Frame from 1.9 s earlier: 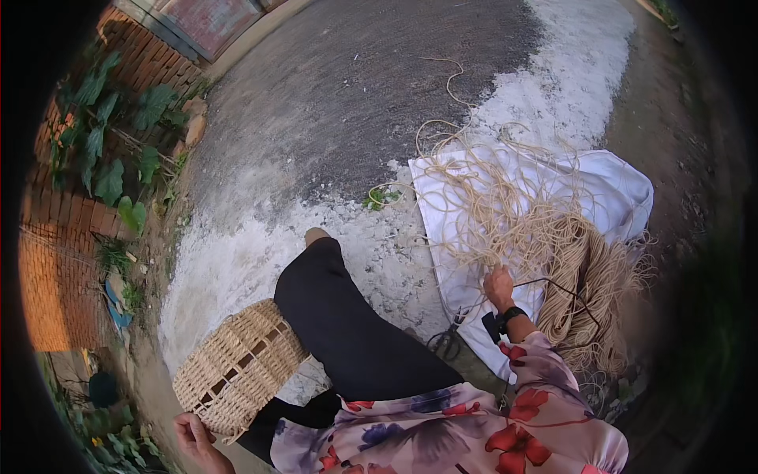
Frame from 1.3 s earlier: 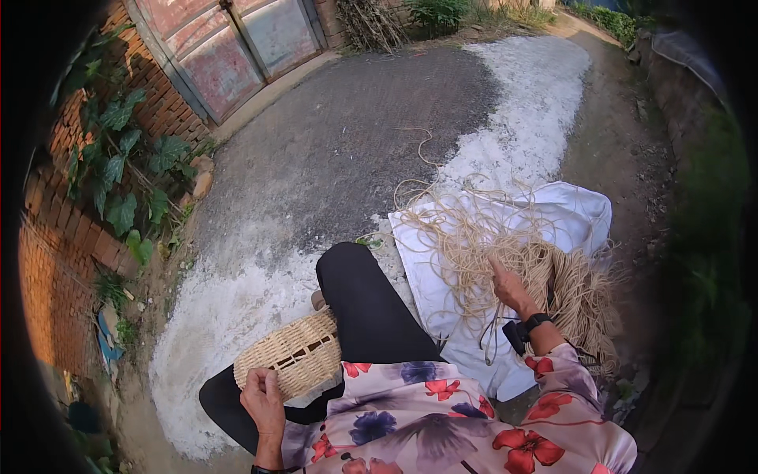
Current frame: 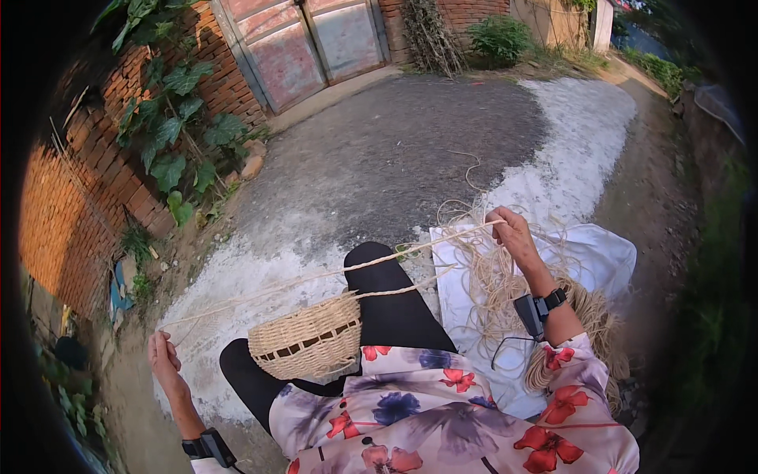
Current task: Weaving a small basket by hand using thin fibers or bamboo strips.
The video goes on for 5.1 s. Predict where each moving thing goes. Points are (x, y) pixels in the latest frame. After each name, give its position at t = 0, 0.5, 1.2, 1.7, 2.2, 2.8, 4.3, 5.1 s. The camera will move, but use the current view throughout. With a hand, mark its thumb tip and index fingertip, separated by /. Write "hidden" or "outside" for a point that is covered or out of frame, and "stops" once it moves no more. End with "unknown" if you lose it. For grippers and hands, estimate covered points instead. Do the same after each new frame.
small woven basket: (307, 339) (307, 339) (307, 339) (307, 339) (307, 339) (303, 333) (297, 327) (295, 331)
long beige fiber strand: (346, 270) (350, 297) (305, 282) (271, 239) (292, 296) (250, 379) (247, 364) (223, 345)
left hand: (160, 332)/(172, 336) (138, 352)/(146, 353) (238, 335)/(249, 349) (217, 275)/(228, 276) (181, 301)/(185, 297) (149, 386)/(152, 385) (203, 371)/(205, 372) (236, 347)/(239, 344)
right hand: (491, 217)/(487, 226) (528, 249)/(527, 227) (393, 237)/(396, 238) (302, 316)/(297, 320) (395, 297)/(395, 301) (308, 324)/(320, 323) (301, 297)/(298, 282) (264, 331)/(255, 332)

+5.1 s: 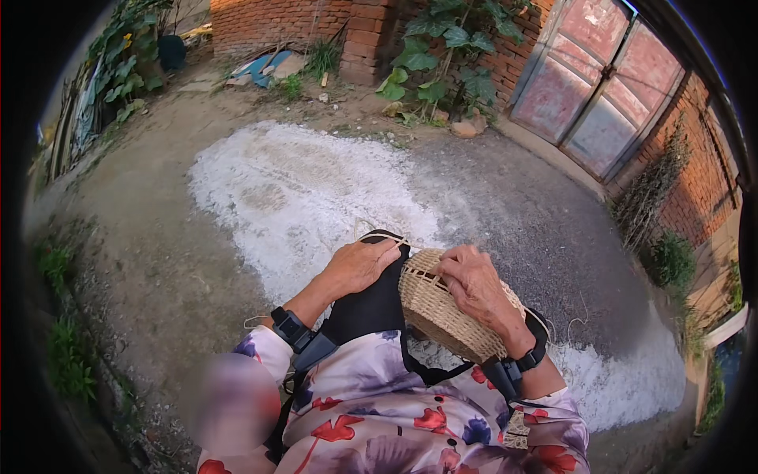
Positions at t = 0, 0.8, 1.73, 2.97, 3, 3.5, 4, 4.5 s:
small woven basket: (456, 305) (455, 308) (458, 307) (463, 316) (465, 316) (472, 305) stops
long beige fiber strand: (388, 238) (396, 243) (386, 244) (397, 246) (400, 245) (414, 246) (436, 270) (444, 274)
left hand: (397, 254)/(392, 251) (401, 257)/(397, 257) (424, 274)/(425, 278) (439, 268)/(445, 265) (442, 268)/(449, 268) (437, 270)/(437, 273) stops
right hand: (449, 280)/(441, 271) (439, 266)/(433, 261) (443, 272)/(443, 267) (455, 271)/(460, 266) (457, 272)/(462, 266) (459, 347)/(440, 334) (448, 312)/(431, 306) (445, 307)/(441, 295)

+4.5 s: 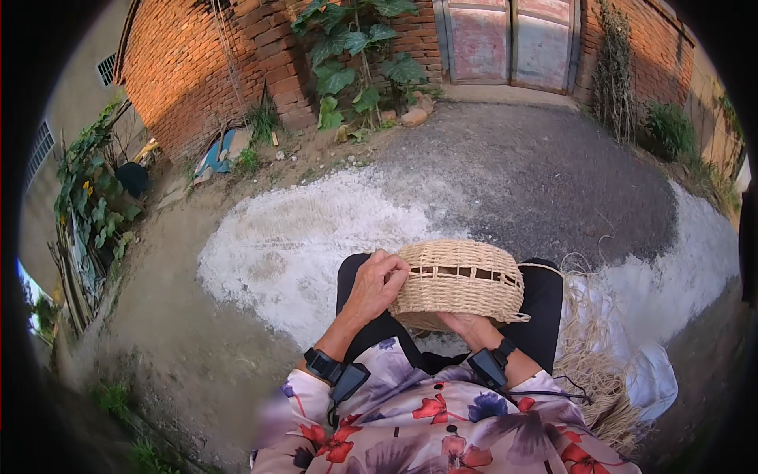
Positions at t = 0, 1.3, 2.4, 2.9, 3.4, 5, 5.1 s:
long beige fiber strand: (411, 270) (417, 276) (449, 267) (447, 269) (458, 274) (440, 274) (440, 274)
left hand: (403, 270)/(401, 271) (410, 275)/(408, 277) (437, 269)/(440, 264) (437, 271)/(438, 266) (447, 278)/(454, 275) (441, 277)/(440, 273) (439, 276)/(439, 272)
right hand: (442, 295)/(435, 285) (444, 279)/(428, 275) (441, 300)/(435, 283) (428, 294)/(418, 287) (431, 294)/(420, 289) (433, 315)/(420, 321) (433, 316)/(420, 321)

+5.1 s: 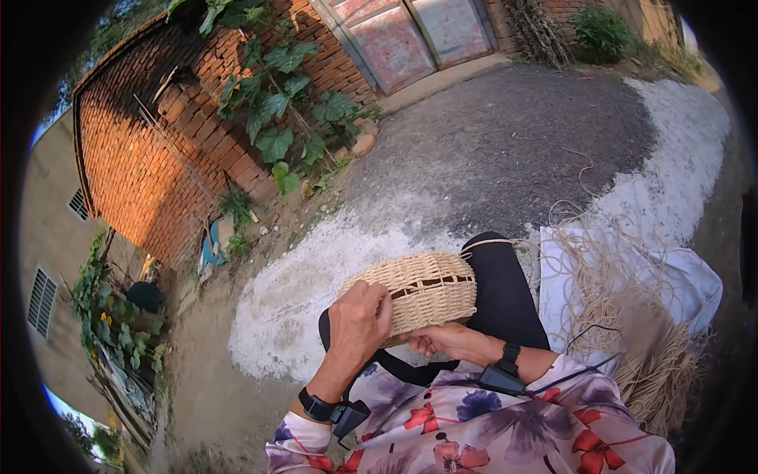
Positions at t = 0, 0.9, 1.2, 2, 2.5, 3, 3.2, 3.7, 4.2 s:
long beige fiber strand: (394, 295) (402, 287) (409, 292) (412, 288) (434, 293) (435, 295) (433, 296) (414, 289) (420, 288)
left hand: (383, 300)/(380, 298) (399, 301)/(398, 283) (401, 296)/(396, 272) (390, 296)/(389, 287) (426, 300)/(425, 295) (429, 304)/(426, 299) (427, 305)/(425, 301) (391, 289)/(394, 290) (411, 287)/(413, 289)
right hand: (411, 331)/(403, 339) (438, 357)/(436, 362) (427, 302)/(419, 298) (442, 290)/(441, 284) (442, 283)/(450, 293) (438, 293)/(445, 303) (438, 300)/(444, 301) (430, 293)/(432, 287) (429, 290)/(431, 287)

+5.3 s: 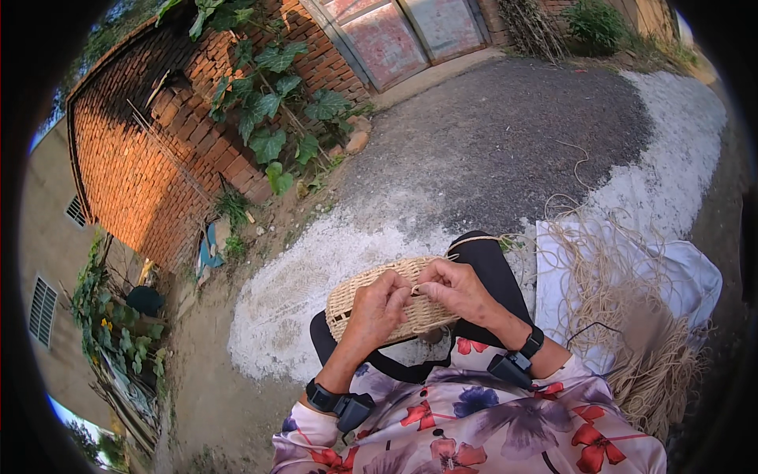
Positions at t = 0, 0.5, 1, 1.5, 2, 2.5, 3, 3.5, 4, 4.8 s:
long beige fiber strand: (415, 288) (404, 284) (412, 284) (404, 301) (407, 295) stops
left hand: (406, 290)/(405, 292) (402, 293)/(402, 287) (399, 299)/(397, 295) (401, 307)/(390, 305) (404, 302)/(399, 296) (403, 298)/(399, 295) (401, 300)/(400, 295) (404, 302)/(398, 300) (404, 304)/(408, 298) (405, 304)/(400, 300)
right hand: (425, 287)/(424, 285) (408, 271)/(415, 280) (423, 270)/(431, 278) (414, 311)/(422, 302) (415, 295)/(420, 289) (414, 303)/(418, 296) stops

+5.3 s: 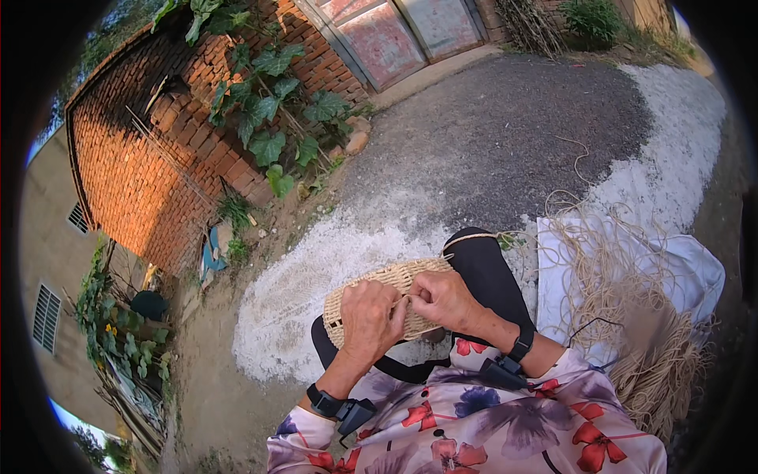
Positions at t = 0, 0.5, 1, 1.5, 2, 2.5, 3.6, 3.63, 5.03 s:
left hand: (404, 303)/(395, 301) (403, 296)/(397, 296) (404, 298)/(398, 296) (395, 306)/(388, 300) (394, 306)/(391, 300) (397, 307)/(391, 303) (371, 316)/(367, 311) (371, 317)/(367, 311) (362, 316)/(356, 317)
right hand: (415, 299)/(420, 296) (417, 290)/(416, 292) (417, 292)/(417, 287) (414, 285)/(415, 291) (408, 304)/(407, 296) (408, 303)/(408, 295) (417, 298)/(421, 292) (416, 297)/(421, 292) (425, 285)/(423, 283)

